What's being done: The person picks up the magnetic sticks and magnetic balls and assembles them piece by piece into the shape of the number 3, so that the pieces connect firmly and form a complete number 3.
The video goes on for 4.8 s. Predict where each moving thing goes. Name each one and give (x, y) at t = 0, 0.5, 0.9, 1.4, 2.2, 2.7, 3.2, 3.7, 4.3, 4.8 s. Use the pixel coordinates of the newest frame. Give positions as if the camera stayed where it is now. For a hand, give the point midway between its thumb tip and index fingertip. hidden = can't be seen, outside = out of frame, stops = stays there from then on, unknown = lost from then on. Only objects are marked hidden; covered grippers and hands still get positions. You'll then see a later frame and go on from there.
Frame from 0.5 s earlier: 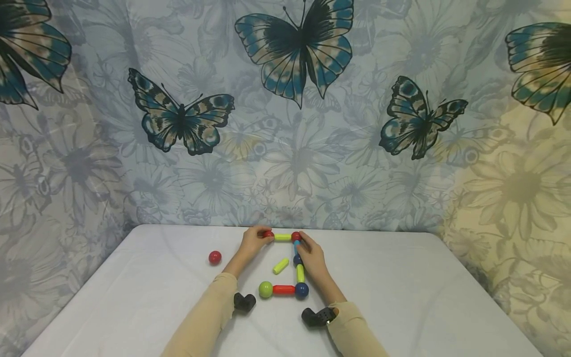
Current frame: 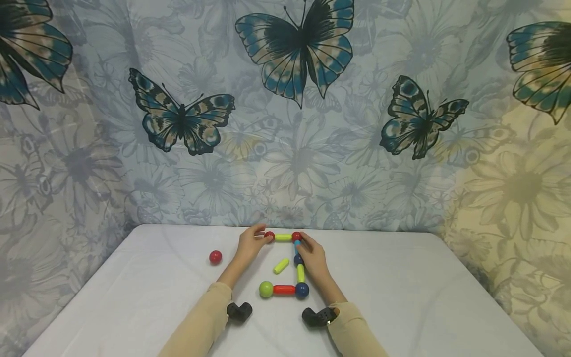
left hand: (276, 232) (278, 238) (284, 249) (290, 262) (289, 265) (290, 261) (292, 261) (292, 258) (277, 252) (250, 244)

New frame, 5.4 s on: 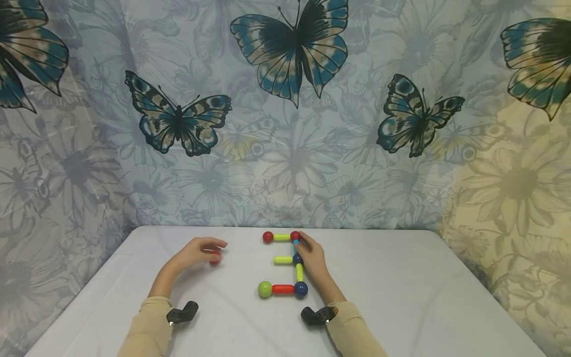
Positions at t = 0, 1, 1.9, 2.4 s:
red magnetic ball: (214, 259) (224, 256) (251, 255) (261, 257)
left hand: (230, 252) (235, 257) (262, 255) (271, 256)

